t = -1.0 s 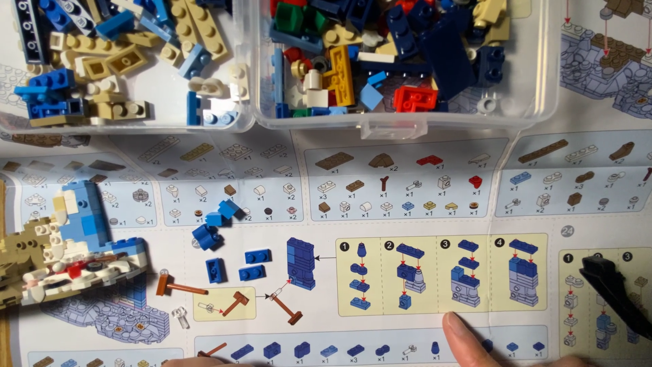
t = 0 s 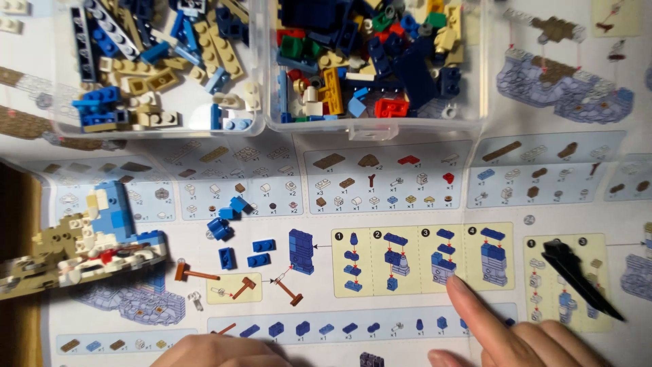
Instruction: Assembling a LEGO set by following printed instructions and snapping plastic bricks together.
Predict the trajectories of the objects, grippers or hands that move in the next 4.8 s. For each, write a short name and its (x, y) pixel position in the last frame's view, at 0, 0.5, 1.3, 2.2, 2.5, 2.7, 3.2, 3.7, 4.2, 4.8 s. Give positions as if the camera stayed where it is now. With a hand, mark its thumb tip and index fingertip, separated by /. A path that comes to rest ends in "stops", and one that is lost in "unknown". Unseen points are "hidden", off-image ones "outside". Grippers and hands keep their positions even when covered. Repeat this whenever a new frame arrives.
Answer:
small dark blue plate: (264, 246) (264, 246) hidden (328, 357) hidden hidden hidden hidden hidden hidden
left hand: (278, 366)/outside outside outside outside outside outside outside outside outside outside
right hand: (443, 342)/(456, 282) (434, 320)/(414, 281) (283, 279)/(250, 239) outside outside outside outside outside outside outside

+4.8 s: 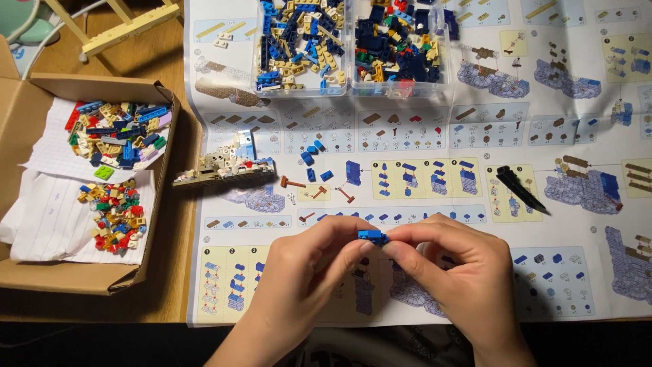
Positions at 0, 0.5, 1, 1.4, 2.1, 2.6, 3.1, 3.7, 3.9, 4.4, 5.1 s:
blue brick sub-assembly: (371, 236) (370, 236) (373, 239) (372, 245) (375, 252) (375, 246) (372, 249) (371, 253) (369, 254) (360, 247) (365, 245)
small blue brick: (319, 145) (319, 145) (319, 145) (319, 145) (319, 145) (319, 145) (319, 145) (319, 145) (319, 145) (344, 182) (383, 243)
left hand: (365, 249)/(370, 239) (364, 248)/(367, 238) (364, 250)/(368, 240) (368, 258)/(380, 243) (370, 261)/(370, 255) (367, 256)/(375, 246) (364, 253)/(370, 250) (367, 262)/(373, 250) (360, 262)/(368, 251) (349, 253)/(359, 240) (357, 251)/(364, 240)
right hand: (389, 246)/(389, 244) (387, 248)/(386, 241) (390, 249)/(386, 236) (391, 253)/(388, 248) (392, 258)/(387, 254) (392, 253)/(385, 249) (384, 257)/(382, 252) (391, 263)/(381, 248) (416, 225)/(395, 211) (320, 147)/(315, 142) (381, 255)/(388, 243)

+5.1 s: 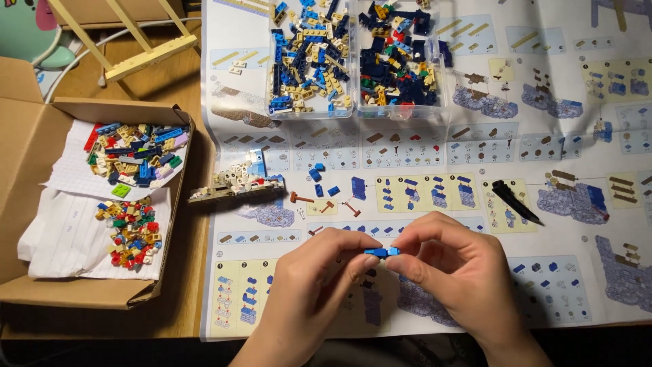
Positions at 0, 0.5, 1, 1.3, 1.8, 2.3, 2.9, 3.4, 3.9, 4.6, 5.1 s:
blue brick sub-assembly: (377, 253) (379, 256) (379, 258) (369, 251) (352, 242) (365, 234) (365, 235) (366, 236) (365, 238) (365, 233) (363, 242)
small dark blue plate: (334, 191) (334, 191) (334, 191) (334, 191) (364, 229) hidden hidden hidden hidden hidden hidden
left hand: (369, 259)/(376, 249) (372, 259)/(378, 253) (367, 264)/(374, 253) (360, 259)/(364, 245) (344, 251)/(352, 239) (358, 247)/(366, 238) (359, 249)/(363, 237) (360, 251)/(362, 236) (357, 252)/(360, 238) (354, 242)/(358, 238) (363, 257)/(374, 249)
right hand: (390, 263)/(397, 252) (390, 266)/(391, 257) (385, 266)/(386, 257) (371, 187)/(355, 186) (372, 231)/(370, 229) (387, 244)/(385, 237) (384, 243)/(381, 232) (382, 242)/(381, 237) (382, 240)/(377, 237) (382, 243)/(381, 224) (376, 252)/(381, 240)

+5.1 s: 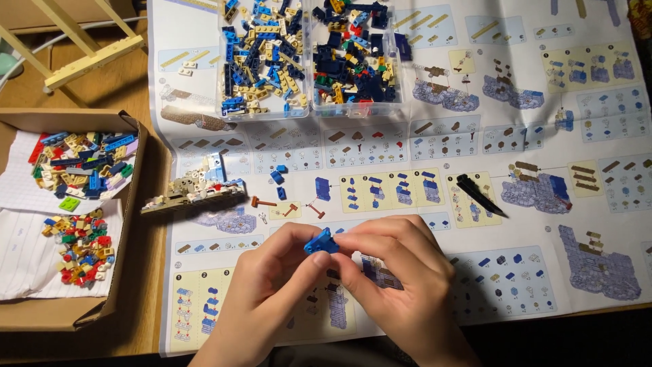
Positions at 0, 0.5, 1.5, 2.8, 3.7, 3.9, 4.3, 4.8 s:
blue brick sub-assembly: (322, 243) (318, 268) (315, 258) (320, 240) (323, 229) (323, 232) (322, 237) (320, 238)
small dark blue plate: (281, 193) (281, 193) (281, 193) (342, 241) hidden hidden hidden hidden
left hand: (323, 258)/(336, 249) (321, 286)/(325, 266) (312, 274)/(319, 262) (322, 249)/(327, 259) (318, 244)/(321, 241) (318, 247)/(317, 244) (318, 253)/(315, 246) (318, 253)/(314, 243)
right hand: (334, 253)/(339, 240) (335, 271)/(334, 263) (341, 233)/(329, 230) (355, 240)/(343, 240) (346, 239)/(338, 225) (344, 243)/(336, 228) (342, 245)/(331, 230) (340, 244)/(329, 233)

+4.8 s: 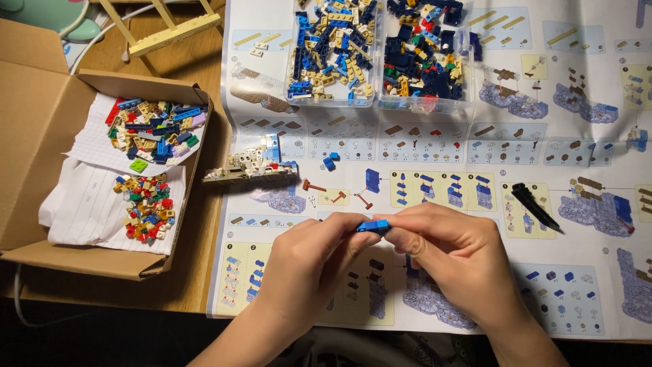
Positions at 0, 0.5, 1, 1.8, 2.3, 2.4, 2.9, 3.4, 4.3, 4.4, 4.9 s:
blue brick sub-assembly: (373, 226) (378, 224) (385, 233) (382, 231) (383, 246) (383, 248) (380, 251) (379, 239) (383, 255) (383, 256) (369, 265)
left hand: (370, 240)/(366, 230) (375, 238)/(370, 249) (372, 231)/(379, 258) (370, 239)/(366, 250) (374, 262)/(374, 255) (370, 264)/(374, 256) (362, 264)/(378, 252) (366, 255)/(365, 255) (368, 255)/(372, 274) (372, 263)/(378, 263) (370, 273)/(363, 270)
right hand: (392, 235)/(381, 223) (396, 236)/(385, 219) (397, 241)/(404, 226) (388, 255)/(394, 226) (389, 252)/(383, 246) (387, 257)/(383, 248) (381, 262)/(380, 245) (371, 268)/(386, 220) (380, 260)/(385, 235) (381, 262)/(384, 239) (418, 238)/(392, 212)

